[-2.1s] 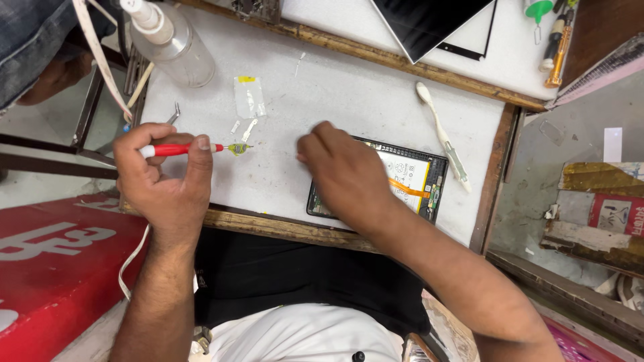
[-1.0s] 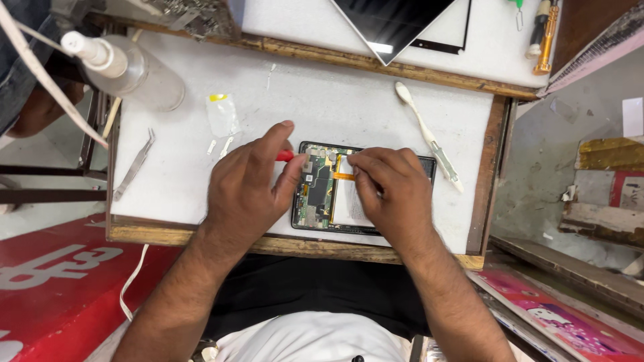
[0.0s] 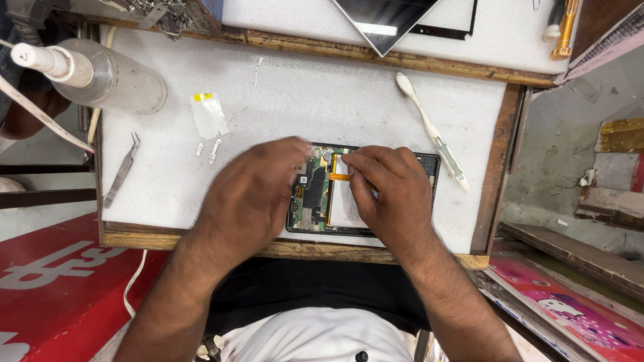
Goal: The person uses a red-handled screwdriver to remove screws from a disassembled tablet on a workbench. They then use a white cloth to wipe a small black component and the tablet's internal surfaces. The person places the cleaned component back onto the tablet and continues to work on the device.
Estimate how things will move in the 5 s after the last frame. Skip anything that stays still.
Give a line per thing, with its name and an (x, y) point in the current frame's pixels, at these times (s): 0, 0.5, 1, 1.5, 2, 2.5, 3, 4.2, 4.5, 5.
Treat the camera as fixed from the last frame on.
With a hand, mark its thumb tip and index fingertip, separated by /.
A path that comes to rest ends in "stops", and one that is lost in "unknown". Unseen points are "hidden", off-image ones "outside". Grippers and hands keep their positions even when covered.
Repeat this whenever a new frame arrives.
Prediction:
red-handled screwdriver: hidden hidden hidden hidden hidden hidden (303, 161) (290, 156) hidden hidden
left hand: (296, 177)/(297, 155) (318, 162)/(313, 130) (320, 165)/(329, 151) (309, 169)/(329, 153) (318, 156)/(308, 124) (327, 156)/(312, 124) (310, 164)/(304, 136) (304, 158)/(291, 126) (318, 172)/(343, 156) (326, 180)/(340, 163)

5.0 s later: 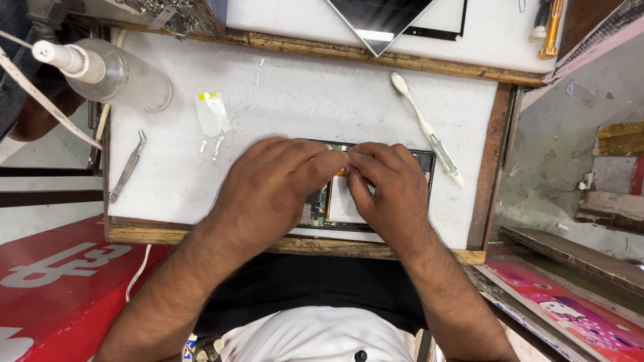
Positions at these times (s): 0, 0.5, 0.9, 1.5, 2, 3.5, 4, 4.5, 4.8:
red-handled screwdriver: hidden hidden hidden hidden (300, 149) (278, 145) (264, 168) (163, 159) (161, 165)
left hand: (321, 175)/(334, 157) (319, 158)/(320, 129) (317, 153)/(316, 127) (326, 153)/(310, 130) (313, 153)/(302, 127) (297, 145)/(276, 121) (282, 167)/(248, 146) (178, 151)/(133, 147) (178, 158)/(133, 154)
right hand: (348, 170)/(348, 157) (349, 167)/(346, 155) (350, 166)/(345, 155) (349, 166)/(346, 153) (349, 164)/(345, 151) (348, 162)/(346, 151) (314, 182)/(316, 161) (264, 155)/(256, 145) (332, 152)/(303, 133)

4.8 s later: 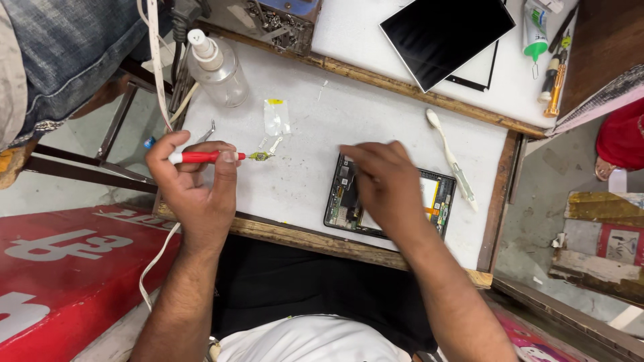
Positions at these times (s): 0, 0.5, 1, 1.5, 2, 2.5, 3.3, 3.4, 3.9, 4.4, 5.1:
red-handled screwdriver: (215, 157) (191, 160) (192, 167) (210, 173) (258, 180) (257, 180) (260, 180) (260, 181) (257, 155) stops
left hand: (228, 155)/(191, 144) (194, 152)/(154, 128) (197, 159)/(156, 134) (222, 166)/(218, 155) (270, 173)/(268, 158) (271, 176)/(268, 160) (274, 179)/(273, 163) (276, 179)/(273, 163) (297, 182)/(293, 161) (327, 182)/(335, 176) (329, 182)/(337, 171)
right hand: (363, 171)/(343, 150) (425, 208)/(416, 198) (413, 214)/(405, 202) (400, 212)/(398, 203) (395, 221)/(394, 188) (408, 188)/(404, 140) (392, 175)/(398, 137) (392, 177)/(397, 138) (386, 203)/(380, 185) (379, 205)/(373, 185) (376, 202)/(364, 188)

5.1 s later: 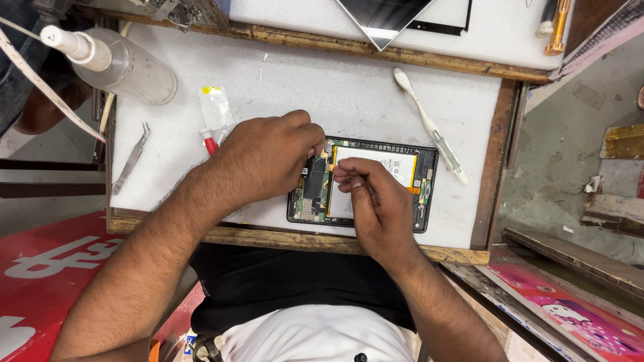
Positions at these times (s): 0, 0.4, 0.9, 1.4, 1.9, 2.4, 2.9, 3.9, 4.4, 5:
disassembled black tablet: (362, 184) (362, 184) (362, 184) (362, 184) (362, 184) (362, 184) (362, 184) (362, 184) (362, 184) (401, 199)
left hand: (305, 160)/(313, 147) (307, 151)/(312, 147) (268, 141)/(270, 125) (284, 153)/(284, 132) (283, 153)/(283, 139) (280, 152)/(281, 140) (281, 149)/(280, 137) (283, 149)/(283, 139) (300, 187)/(289, 155) (376, 249)/(383, 181)
right hand: (357, 177)/(342, 164) (328, 198)/(310, 181) (316, 201)/(310, 179) (319, 199)/(310, 180) (318, 196)/(310, 168) (309, 183)/(321, 142) (313, 179)/(319, 154) (316, 180)/(333, 168) (316, 178)/(331, 167) (404, 200)/(443, 196)

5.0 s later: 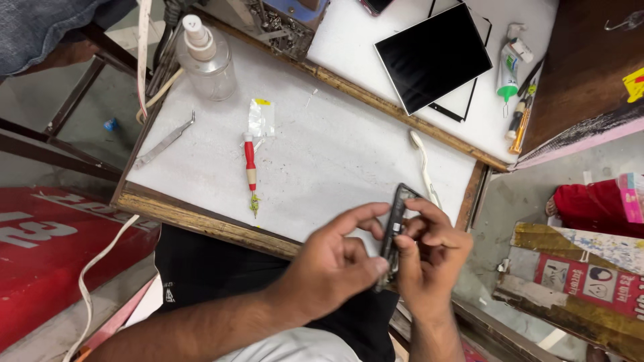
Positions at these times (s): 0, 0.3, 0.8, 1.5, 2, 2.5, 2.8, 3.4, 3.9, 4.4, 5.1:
red-handled screwdriver: (251, 171) (251, 171) (251, 171) (251, 171) (251, 171) (251, 171) (251, 171) (294, 173) (314, 175) hidden hidden
disassembled black tablet: (396, 233) (423, 244) (393, 234) (366, 228) stops
left hand: (382, 268)/(388, 215) (420, 289)/(419, 222) (358, 259)/(366, 205) (318, 203)/(320, 180) (309, 205)/(320, 188) (314, 206)/(316, 187) (261, 183)/(240, 149) (301, 183)/(291, 143) (320, 185)/(322, 154) (331, 182)/(347, 164) (335, 189)/(335, 172)
right hand: (398, 235)/(431, 236) (429, 248)/(461, 253) (383, 232)/(402, 233) (336, 219)/(340, 213) (330, 223)/(337, 221) (329, 221)/(337, 220) (328, 223)/(335, 222) stops

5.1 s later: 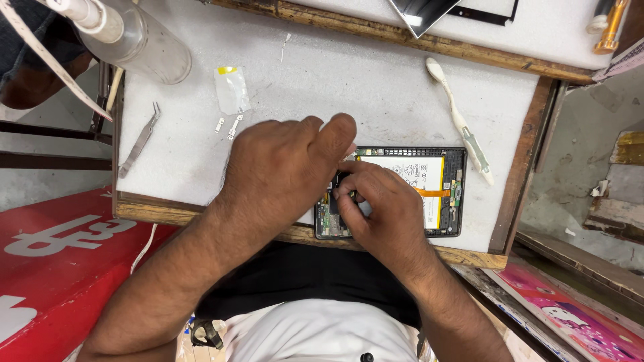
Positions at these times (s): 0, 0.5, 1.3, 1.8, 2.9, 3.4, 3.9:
left hand: (341, 152)/(337, 130) (336, 168)/(366, 136) (346, 148)/(338, 118) (338, 151)/(345, 121) (338, 153)/(343, 116) (335, 148)/(346, 118) (331, 149)/(323, 106)
right hand: (341, 193)/(346, 192) (340, 192)/(345, 188) (344, 187)/(351, 164) stops

